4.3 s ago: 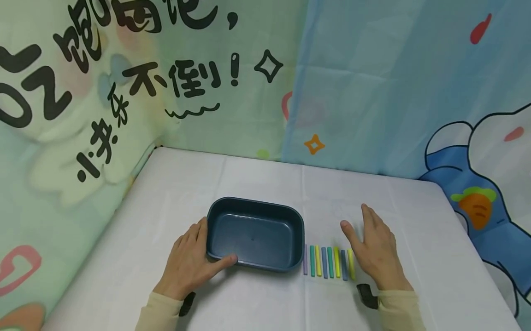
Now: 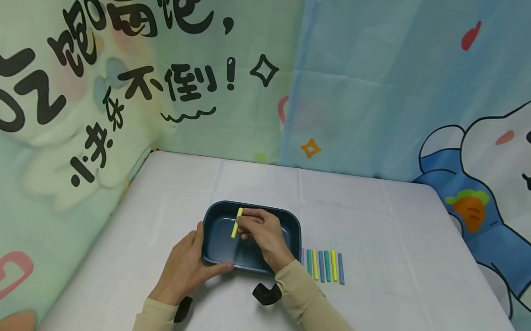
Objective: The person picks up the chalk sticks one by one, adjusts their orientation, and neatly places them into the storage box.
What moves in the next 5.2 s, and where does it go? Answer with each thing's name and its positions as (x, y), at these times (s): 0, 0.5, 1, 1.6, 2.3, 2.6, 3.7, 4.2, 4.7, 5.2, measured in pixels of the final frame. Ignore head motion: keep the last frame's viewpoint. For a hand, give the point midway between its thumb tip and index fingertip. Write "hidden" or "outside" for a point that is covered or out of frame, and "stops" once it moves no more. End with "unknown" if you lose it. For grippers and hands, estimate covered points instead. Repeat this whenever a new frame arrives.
yellow chalk stick: (237, 222) (228, 232) stops
right hand: (259, 212) (249, 223) (251, 226) (251, 228) (249, 223) (250, 222) (291, 225) (313, 226) (335, 228) (348, 235)

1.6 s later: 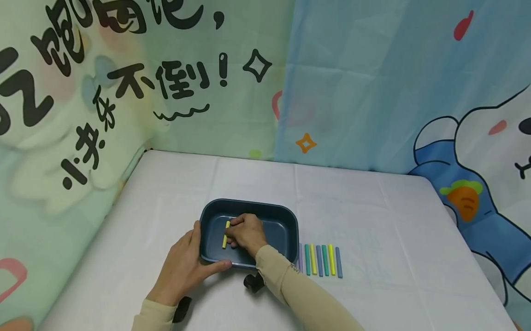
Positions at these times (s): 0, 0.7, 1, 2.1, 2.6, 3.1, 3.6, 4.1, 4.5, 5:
right hand: (248, 225) (246, 221) (247, 219) (287, 221) (309, 222) (331, 223) (345, 229) (353, 241) (351, 246) (350, 247)

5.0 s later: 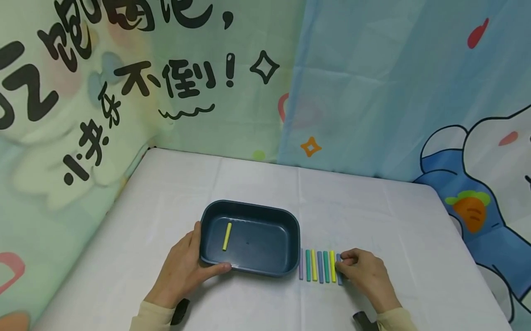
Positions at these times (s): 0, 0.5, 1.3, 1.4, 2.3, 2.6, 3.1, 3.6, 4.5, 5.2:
blue chalk stick: (339, 269) (340, 270) (339, 265) (339, 264) (328, 248) (323, 245) (310, 237) (295, 232) (271, 226) (251, 223)
right hand: (352, 254) (353, 255) (352, 249) (352, 248) (340, 232) (337, 229) (325, 222) (312, 217) (290, 214) (271, 212)

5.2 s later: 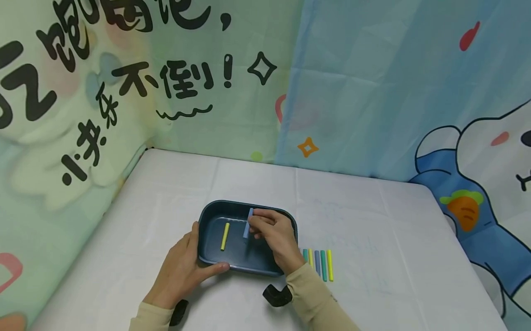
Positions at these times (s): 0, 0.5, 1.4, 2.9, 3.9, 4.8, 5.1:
blue chalk stick: (249, 222) (239, 223) (231, 234) stops
right hand: (269, 212) (261, 212) (253, 224) (252, 223) (262, 218) (281, 218) (294, 218)

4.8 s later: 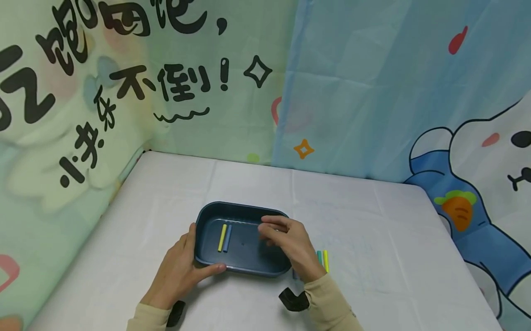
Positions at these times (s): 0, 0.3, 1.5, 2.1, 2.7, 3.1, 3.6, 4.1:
right hand: (277, 218) (290, 219) (327, 231) (343, 239) (343, 246) (341, 248) stops

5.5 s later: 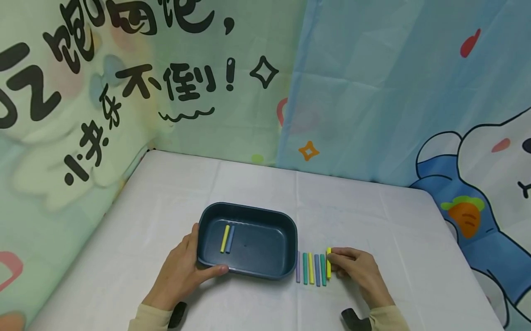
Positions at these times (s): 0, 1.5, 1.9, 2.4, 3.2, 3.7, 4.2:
yellow chalk stick: (329, 263) (309, 244) (301, 240) (291, 237) (274, 230) (267, 229) (259, 227)
right hand: (342, 246) (323, 229) (316, 225) (308, 222) (293, 216) (286, 215) (278, 213)

